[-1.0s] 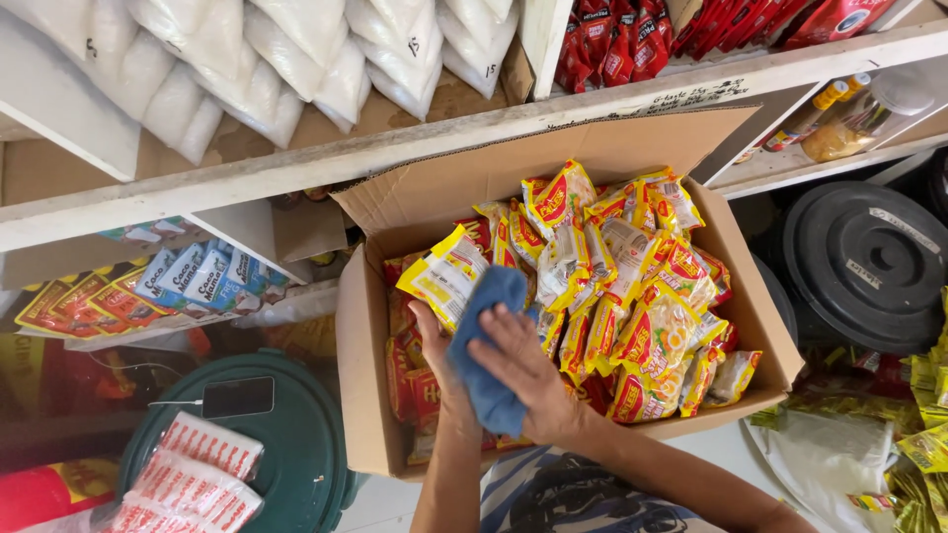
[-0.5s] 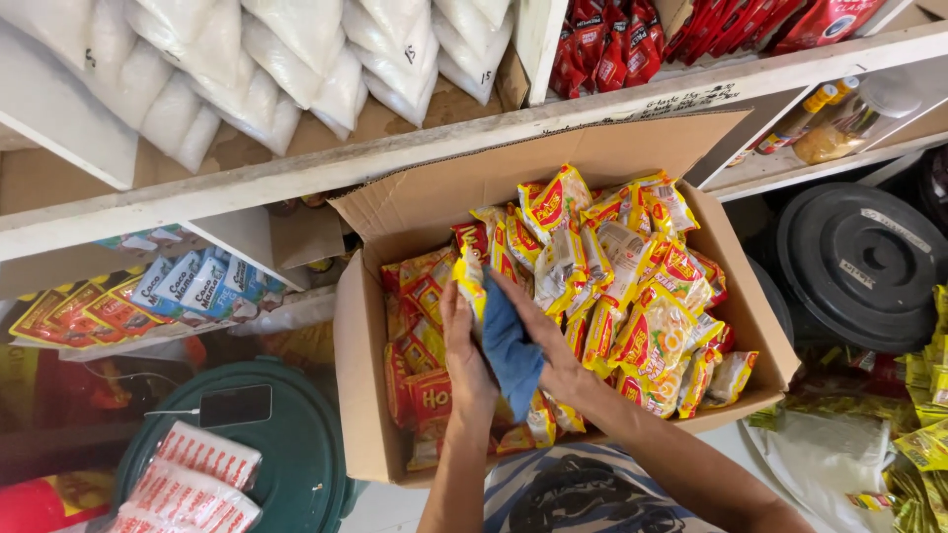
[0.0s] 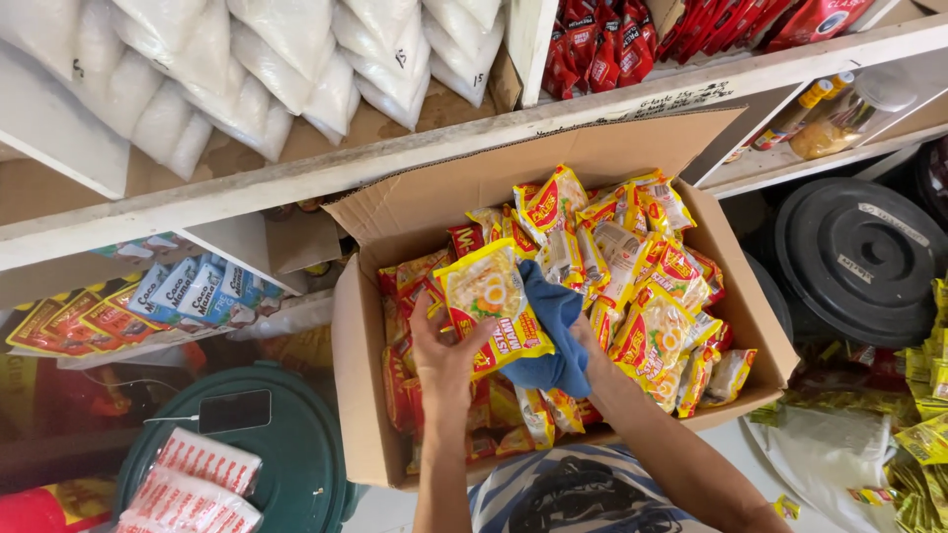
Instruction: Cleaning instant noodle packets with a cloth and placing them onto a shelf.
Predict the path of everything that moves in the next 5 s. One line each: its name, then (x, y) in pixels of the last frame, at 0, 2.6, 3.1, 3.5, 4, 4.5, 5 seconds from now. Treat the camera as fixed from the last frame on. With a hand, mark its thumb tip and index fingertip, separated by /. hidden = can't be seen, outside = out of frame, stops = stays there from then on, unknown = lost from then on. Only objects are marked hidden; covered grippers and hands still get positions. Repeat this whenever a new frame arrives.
blue cloth: (554, 329) (577, 291) (578, 295) (577, 292) (527, 296) (518, 329) (553, 300)
yellow instant noodle packet: (493, 306) (553, 272) (554, 276) (543, 280) (503, 296) (481, 296) (481, 290)
right hand: (525, 313)/(532, 267) (561, 304)/(532, 270) (562, 313)/(537, 278) (562, 312)/(549, 269) (517, 308)/(506, 259) (496, 356)/(489, 318) (547, 294)/(548, 253)

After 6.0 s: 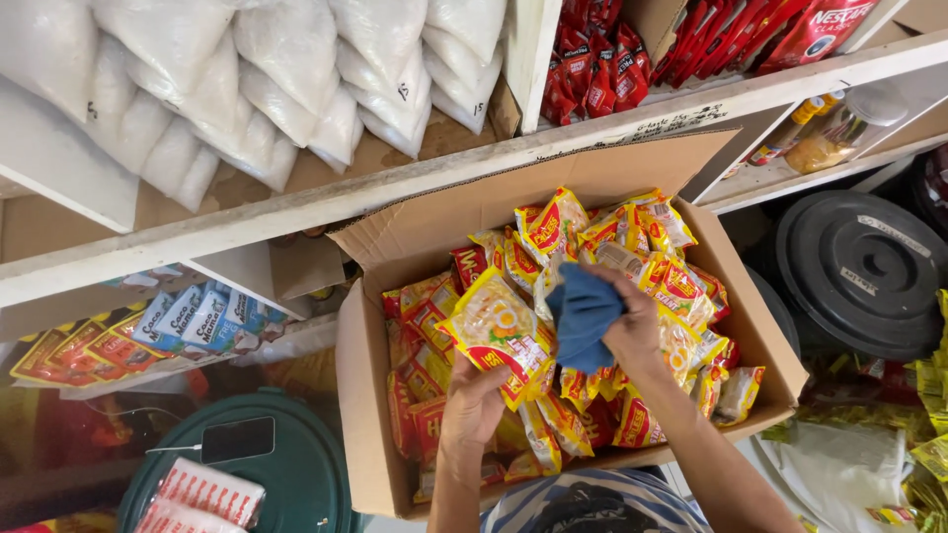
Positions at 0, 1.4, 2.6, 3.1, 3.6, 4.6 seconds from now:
blue cloth: (584, 315) (544, 323) (582, 304) (572, 306) (496, 321) (574, 279)
yellow instant noodle packet: (501, 336) (484, 321) (494, 315) (486, 314) (491, 323) (520, 304)
left hand: (506, 375)/(488, 328) (515, 364)/(482, 316) (522, 382)/(479, 316) (518, 373)/(473, 317) (525, 380)/(500, 325) (512, 353)/(489, 321)
right hand: (582, 314)/(578, 274) (544, 338)/(546, 262) (589, 296)/(576, 256) (556, 312)/(568, 254) (486, 334)/(461, 291) (567, 246)/(559, 223)

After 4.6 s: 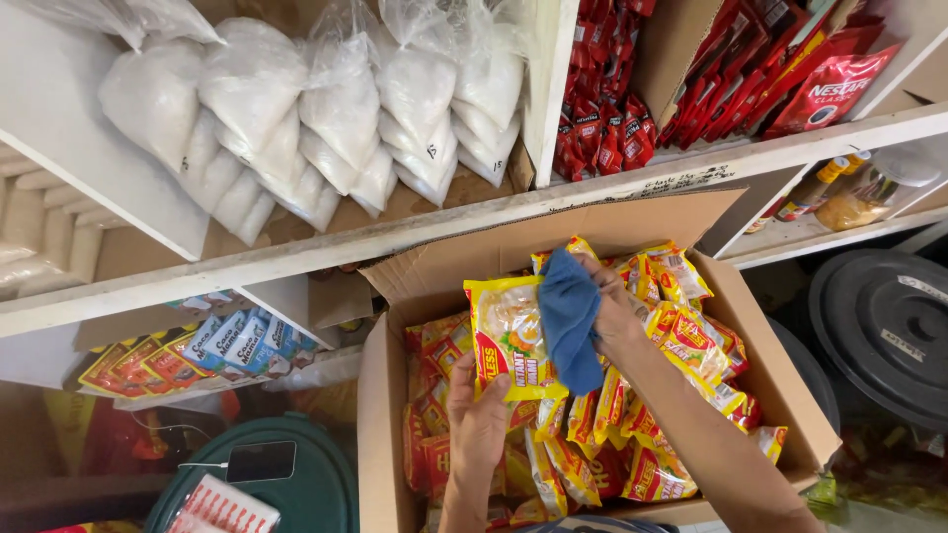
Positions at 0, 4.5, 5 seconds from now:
blue cloth: (570, 318) (587, 350) (601, 332)
right hand: (564, 287)/(558, 265) (585, 348)/(576, 327) (617, 311)/(600, 294)

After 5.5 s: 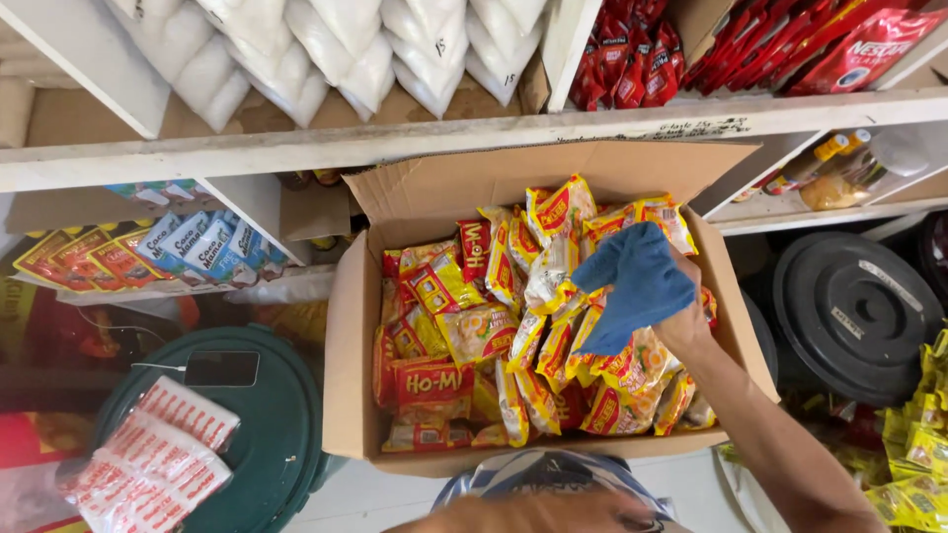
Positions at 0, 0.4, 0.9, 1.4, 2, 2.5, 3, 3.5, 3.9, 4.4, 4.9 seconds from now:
blue cloth: (634, 284) (591, 341) (541, 390) (578, 319) (465, 346) (484, 302) (480, 332) (527, 291) (469, 325) (470, 323) (483, 332)
yellow instant noodle packet: (477, 333) (477, 333) (488, 330) (451, 340) (461, 326) (482, 339) (477, 339) (468, 328) (471, 334) (467, 331) (469, 340)
left hand: outside (490, 349)/(500, 319) (499, 353)/(503, 305) (422, 332)/(447, 318) (431, 320)/(475, 306) (442, 313)/(484, 299) (434, 330)/(454, 298) (421, 312)/(456, 293) (431, 310)/(473, 293) (428, 318)/(464, 302) (431, 323)/(463, 307)
right hand: (641, 277)/(621, 259) (589, 344)/(571, 325) (550, 365)/(531, 347) (598, 297)/(584, 276) (435, 379)/(416, 340) (476, 318)/(476, 257) (450, 378)/(431, 327) (520, 286)/(508, 254) (488, 372)/(455, 290) (483, 328)/(495, 318) (501, 289)/(506, 256)

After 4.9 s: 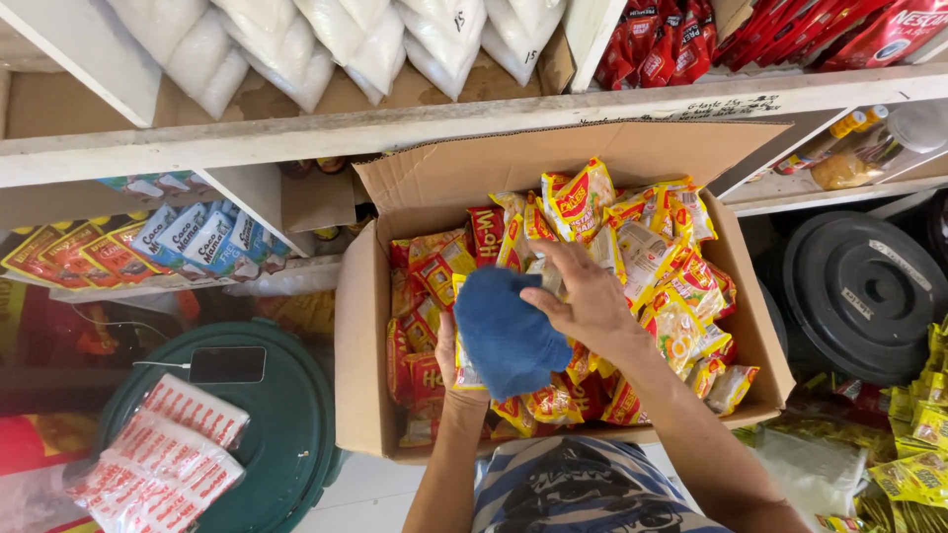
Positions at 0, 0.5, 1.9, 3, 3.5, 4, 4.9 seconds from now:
blue cloth: (508, 332) (488, 328) (582, 287) (538, 307) (536, 305) (491, 336) (522, 324)
yellow instant noodle packet: (480, 335) (483, 326) (533, 304) (499, 332) (493, 328) (486, 308) (482, 322)
left hand: (442, 319)/(474, 302) (449, 308)/(485, 288) (506, 288)/(475, 252) (470, 300)/(500, 280) (465, 299)/(499, 291) (455, 294)/(489, 300) (438, 288)/(484, 278)
right hand: (526, 286)/(529, 251) (474, 380)/(457, 334) (565, 239)/(549, 227) (523, 308)/(531, 263) (524, 299)/(529, 258) (478, 378)/(465, 334) (517, 365)/(509, 317)

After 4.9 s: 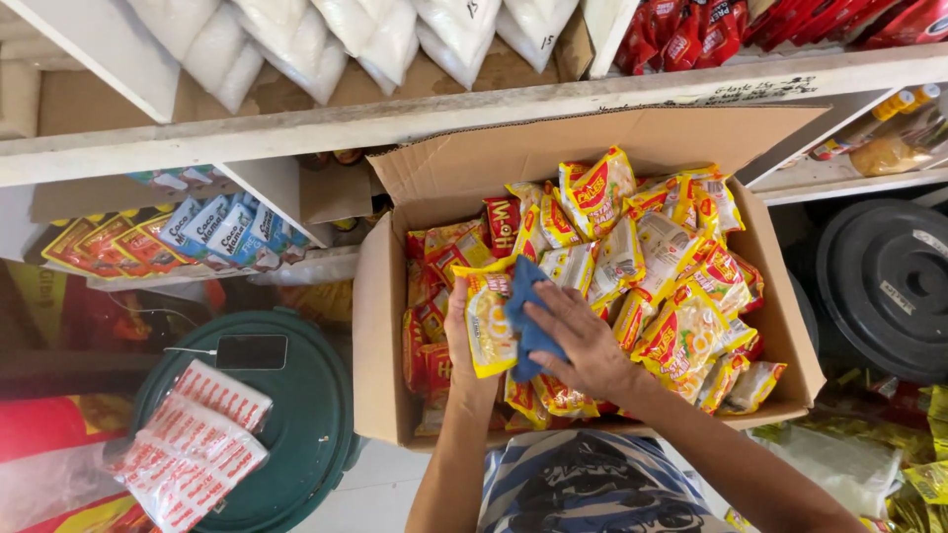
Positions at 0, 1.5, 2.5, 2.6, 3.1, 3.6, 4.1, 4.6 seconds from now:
blue cloth: (530, 318) (487, 318) (465, 304) (471, 299) (497, 307) (480, 324) (488, 286) (509, 295)
yellow instant noodle packet: (492, 315) (471, 294) (458, 287) (457, 287) (461, 284) (458, 289) (465, 284) (471, 286)
left hand: (448, 282)/(495, 271) (439, 273)/(485, 246) (432, 324)/(432, 284) (435, 306)/(451, 272) (431, 277)/(445, 242) (422, 302)/(437, 258) (421, 277)/(478, 247) (404, 257)/(470, 237)
right hand: (525, 360)/(518, 312) (472, 336)/(473, 284) (435, 298)/(432, 257) (452, 281)/(450, 242) (495, 301)/(500, 252) (471, 329)/(472, 278) (468, 288)/(468, 242) (502, 335)/(493, 292)

